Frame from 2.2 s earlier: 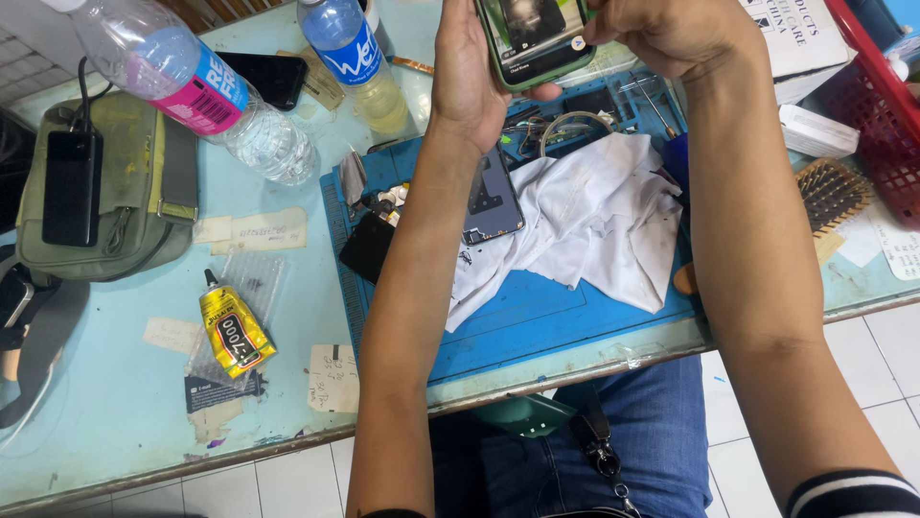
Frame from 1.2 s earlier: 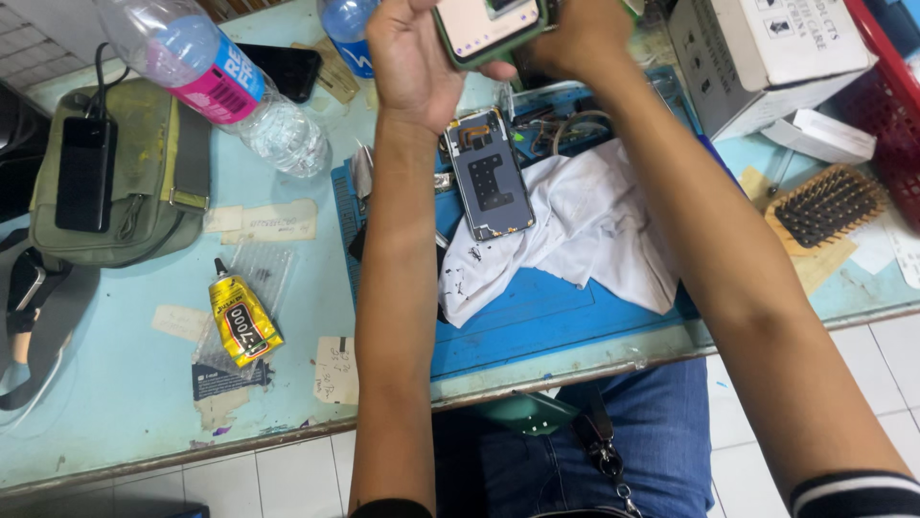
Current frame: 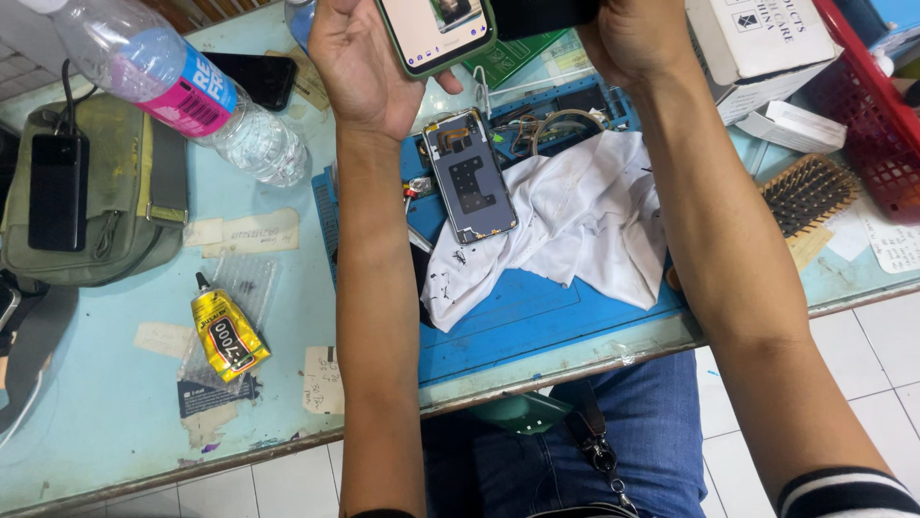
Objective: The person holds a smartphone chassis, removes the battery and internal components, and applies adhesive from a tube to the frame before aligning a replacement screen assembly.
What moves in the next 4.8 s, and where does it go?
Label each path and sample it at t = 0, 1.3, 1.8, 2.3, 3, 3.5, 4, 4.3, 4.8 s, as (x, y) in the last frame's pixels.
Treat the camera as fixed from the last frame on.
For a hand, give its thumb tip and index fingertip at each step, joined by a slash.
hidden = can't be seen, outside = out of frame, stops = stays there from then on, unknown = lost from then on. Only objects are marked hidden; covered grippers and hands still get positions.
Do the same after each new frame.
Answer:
smartphone in green case: (436, 24) (444, 45) (465, 43) (486, 41) stops
black smartphone: (543, 14) (505, 47) (546, 77) (552, 116) stops
left hand: outside (318, 5)/outside unknown
right hand: outside/(589, 21) (585, 43)/(583, 48) (596, 41)/(588, 34) unknown

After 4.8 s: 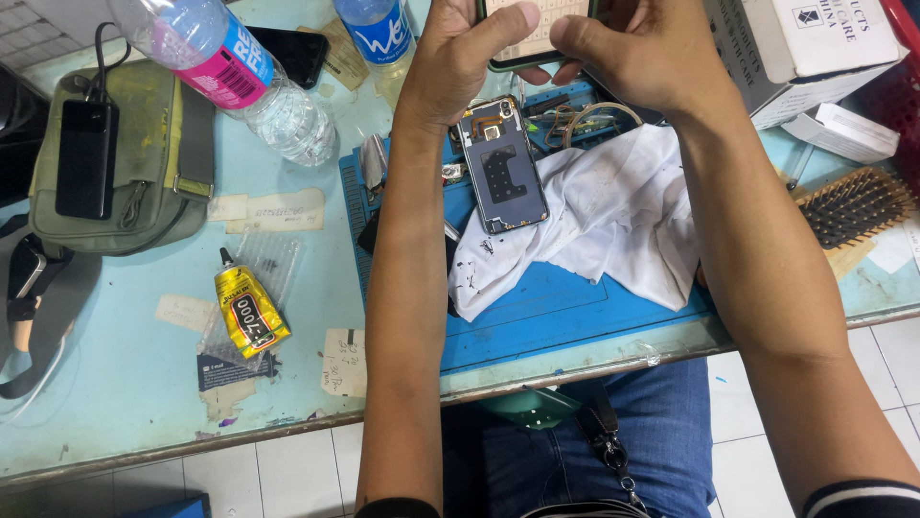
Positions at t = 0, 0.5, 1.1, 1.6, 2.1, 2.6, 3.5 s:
left hand: (525, 17)/outside (526, 22)/outside (522, 10)/outside (522, 20)/outside (503, 3)/outside (499, 25)/(528, 16) (518, 35)/(544, 22)
right hand: (559, 27)/(561, 13) (558, 18)/(557, 4) (572, 15)/(562, 19) outside/(562, 8) (566, 39)/(558, 11) (573, 36)/(567, 35) (573, 17)/(562, 22)

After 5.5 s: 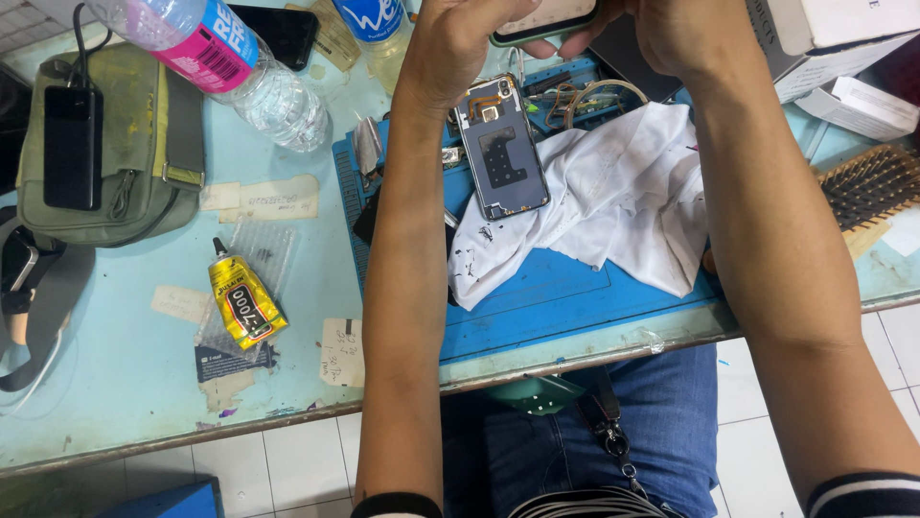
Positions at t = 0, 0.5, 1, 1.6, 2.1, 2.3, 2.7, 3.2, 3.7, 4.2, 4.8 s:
smartphone in green case: (543, 16) (541, 19) (541, 18) (538, 19) (541, 18) (541, 19) (538, 22) (176, 149) (239, 206) (269, 174) (275, 201)
grey phone chassis: (502, 148) (502, 148) (502, 148) (502, 148) (502, 148) (502, 148) (502, 148) (502, 148) (509, 150) (508, 137) (495, 123)
left hand: (524, 6)/(540, 5) (504, 3)/(527, 11) (495, 1)/(506, 5) outside/(500, 1) outside (510, 2)/(531, 2) outside (76, 162)/(129, 104) (189, 192)/(207, 190) (288, 181)/(274, 186) (476, 139)/(476, 147)

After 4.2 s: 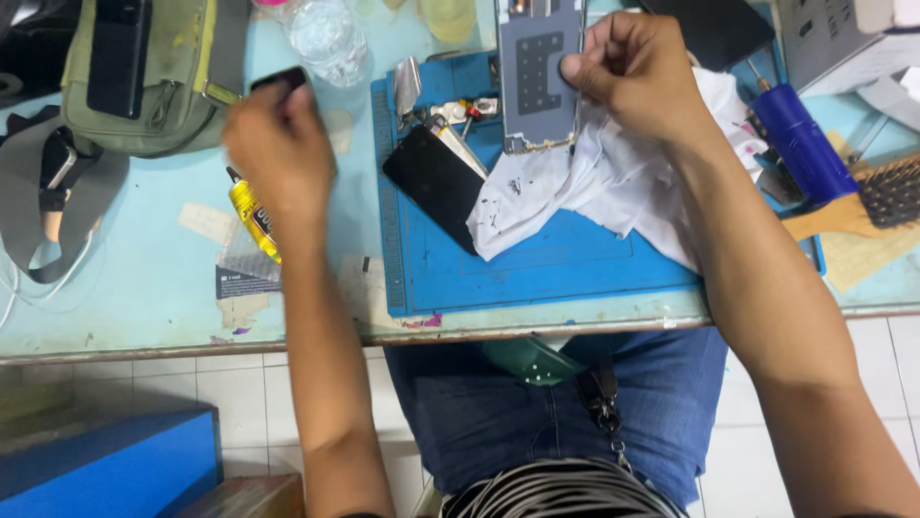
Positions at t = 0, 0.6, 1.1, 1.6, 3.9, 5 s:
smartphone in green case: (282, 86) (287, 116) stops
grey phone chassis: (540, 69) (529, 52) (542, 34) (545, 49) (530, 90) (516, 37)
stained white cloth: (611, 180) (611, 180) (611, 180) (611, 180) (793, 105) (796, 48)
left hand: (302, 98)/(288, 103) (505, 70)/(505, 81) (512, 90)/(510, 83) (432, 165)/(394, 128) (526, 115)/(511, 106) (503, 85)/(504, 79)
right hand: (568, 59)/(585, 55) (564, 74)/(573, 71) (573, 51)/(583, 54) (542, 92)/(558, 72) (733, 36)/(731, 24) (554, 116)/(562, 94)

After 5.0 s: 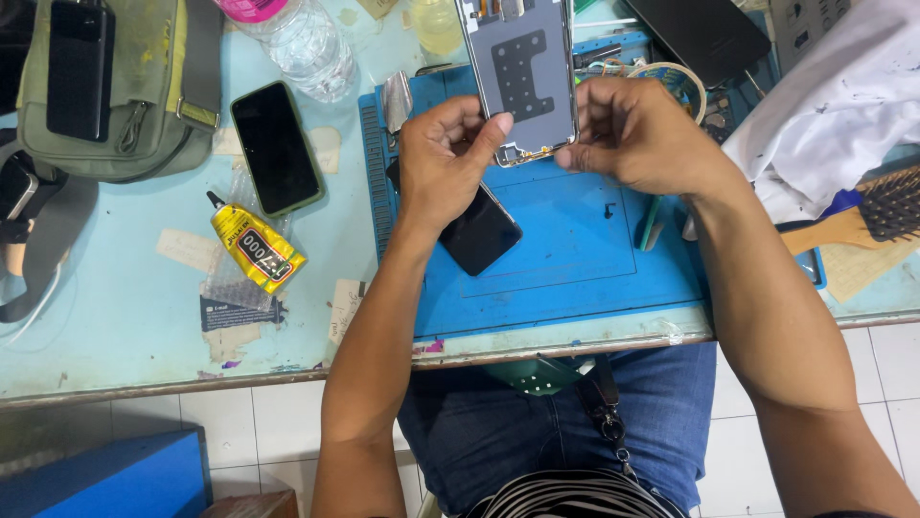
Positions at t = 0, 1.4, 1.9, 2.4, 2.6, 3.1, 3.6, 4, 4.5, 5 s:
grey phone chassis: (520, 72) (554, 74) (614, 88) (576, 85) (575, 80) (590, 79) (584, 74) (573, 65) (495, 72) (529, 55)
left hand: (507, 121)/(506, 112) (533, 151)/(531, 101) (534, 153)/(531, 117) (536, 141)/(531, 127) (537, 143)/(529, 129) (541, 148)/(533, 142) (535, 143)/(523, 139) (525, 147)/(519, 128) (480, 106)/(434, 60) (545, 98)/(538, 76)
right hand: (560, 153)/(569, 130) (566, 120)/(572, 99) (557, 130)/(560, 93) (569, 110)/(566, 83) (580, 96)/(584, 66) (646, 52)/(655, 19) (638, 56)/(655, 19) (627, 61)/(641, 13) (565, 119)/(572, 79) (586, 147)/(590, 81)

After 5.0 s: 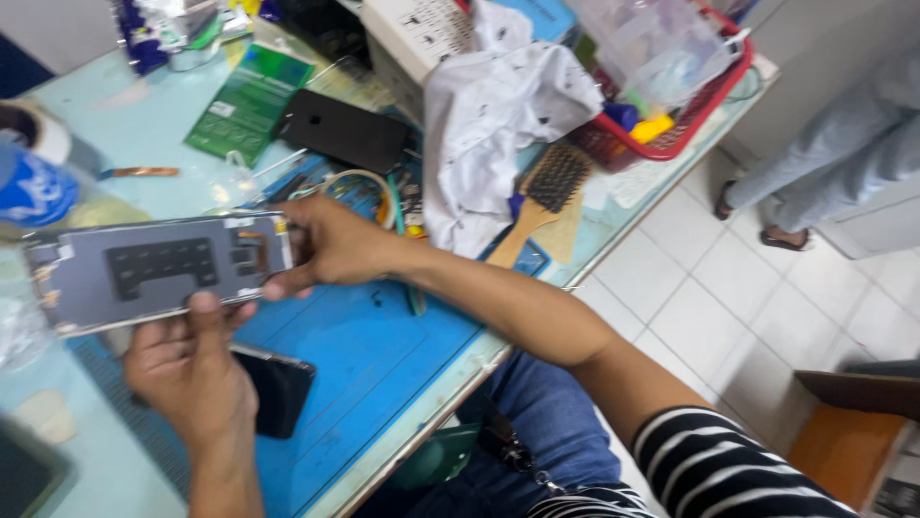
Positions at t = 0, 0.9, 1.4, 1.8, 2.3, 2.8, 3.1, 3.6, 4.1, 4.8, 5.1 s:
grey phone chassis: (161, 269) (195, 285) (213, 287) (224, 307) (246, 288) (246, 270) (247, 286) (252, 290) (240, 295) (237, 300) (290, 278)
left hand: (200, 290)/(186, 276) (186, 314)/(173, 292) (211, 312)/(189, 288) (247, 319)/(213, 292) (293, 324)/(220, 277) (272, 320)/(231, 272) (251, 320)/(239, 274) (247, 327)/(258, 281) (187, 336)/(266, 298) (202, 314)/(193, 296) (177, 332)/(139, 334)
right hand: (275, 295)/(245, 246) (279, 289)/(263, 274) (267, 271)/(253, 258) (265, 288)/(248, 279) (268, 281)/(256, 272) (264, 276)/(203, 209) (263, 269)/(207, 217) (271, 253)/(222, 220) (257, 222)/(237, 210) (247, 274)/(261, 268) (276, 254)/(290, 245)

